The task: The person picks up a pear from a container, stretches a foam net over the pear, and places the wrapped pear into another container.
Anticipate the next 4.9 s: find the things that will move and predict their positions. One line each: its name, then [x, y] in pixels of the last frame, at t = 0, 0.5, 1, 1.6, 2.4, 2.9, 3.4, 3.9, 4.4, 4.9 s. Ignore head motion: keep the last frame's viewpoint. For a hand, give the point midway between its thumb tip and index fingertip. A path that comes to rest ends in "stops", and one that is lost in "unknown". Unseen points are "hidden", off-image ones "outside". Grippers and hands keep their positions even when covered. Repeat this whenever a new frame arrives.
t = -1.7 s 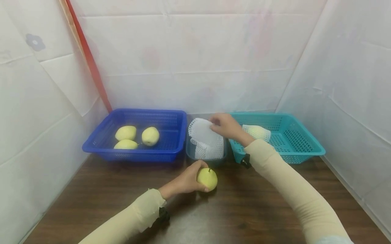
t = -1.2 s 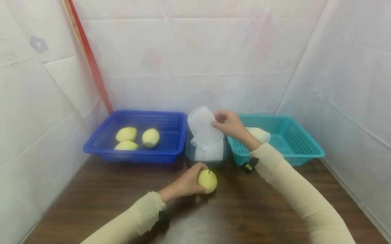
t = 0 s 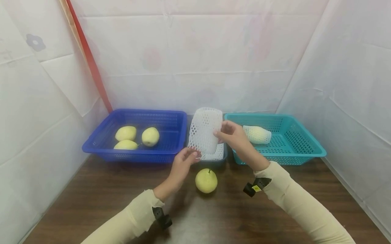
yellow pear: [206, 181] [206, 181] [206, 181] [206, 181] [206, 181] [206, 181] [206, 181] [206, 181] [207, 179] [204, 173]
white foam net: [205, 130] [202, 138] [209, 140] [210, 151] [209, 161] [208, 172] [207, 177] [206, 179] [206, 178] [204, 172]
left hand: [193, 153] [188, 144] [195, 140] [202, 148] [191, 155] [192, 166] [192, 171] [191, 175] [191, 174] [191, 169]
right hand: [210, 132] [203, 139] [205, 145] [209, 141] [211, 153] [210, 164] [208, 171] [208, 173] [209, 170] [207, 165]

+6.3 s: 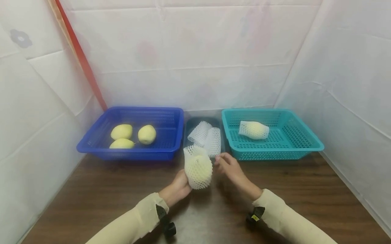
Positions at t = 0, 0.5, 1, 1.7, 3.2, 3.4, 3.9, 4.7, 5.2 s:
yellow pear: hidden [200, 171] [200, 172] [224, 138] [244, 137] [243, 139] [242, 139] [247, 141] [247, 141]
white foam net: hidden [199, 169] [198, 171] [222, 136] [242, 136] stops
right hand: [210, 160] [192, 170] [191, 171] [215, 138] [239, 138] [238, 140] [237, 139] [227, 148] [228, 150]

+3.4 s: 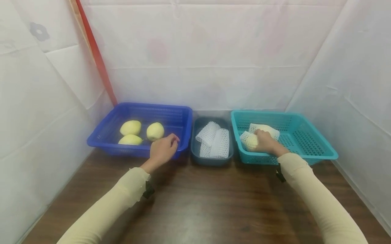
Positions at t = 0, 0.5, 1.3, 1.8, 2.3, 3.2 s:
right hand: [246, 142] [245, 142] [236, 151] stops

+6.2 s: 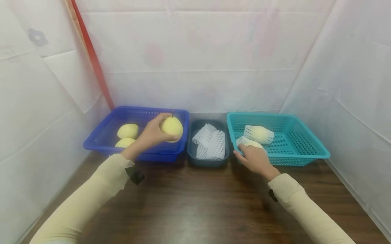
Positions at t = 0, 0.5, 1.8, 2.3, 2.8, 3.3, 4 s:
yellow pear: hidden [184, 140] [207, 174] [206, 179] stops

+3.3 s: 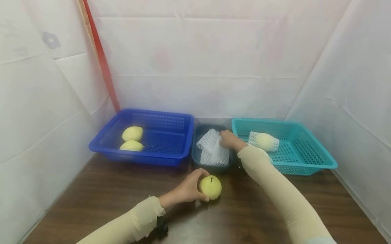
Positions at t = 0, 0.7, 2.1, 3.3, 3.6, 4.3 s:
white foam net: [220, 148] [220, 148] [219, 145] [222, 159] [219, 164] [212, 164]
left hand: [204, 190] [205, 189] [199, 157] [207, 147] [206, 151] [197, 156]
right hand: [216, 137] [216, 137] [219, 129] unknown

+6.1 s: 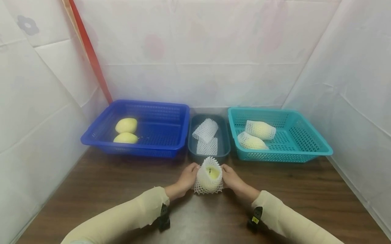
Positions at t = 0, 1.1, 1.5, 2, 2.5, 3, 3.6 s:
yellow pear: [210, 178] [211, 167] [210, 162] [210, 161] [210, 160] [211, 159] [228, 138]
white foam net: [209, 176] [211, 163] [211, 160] [210, 159] [209, 158] [210, 158] [227, 136]
left hand: [195, 170] [196, 157] [203, 155] [204, 157] [203, 156] [205, 159] [193, 154]
right hand: [213, 171] [209, 152] [207, 153] [210, 153] [206, 156] [203, 159] [219, 138]

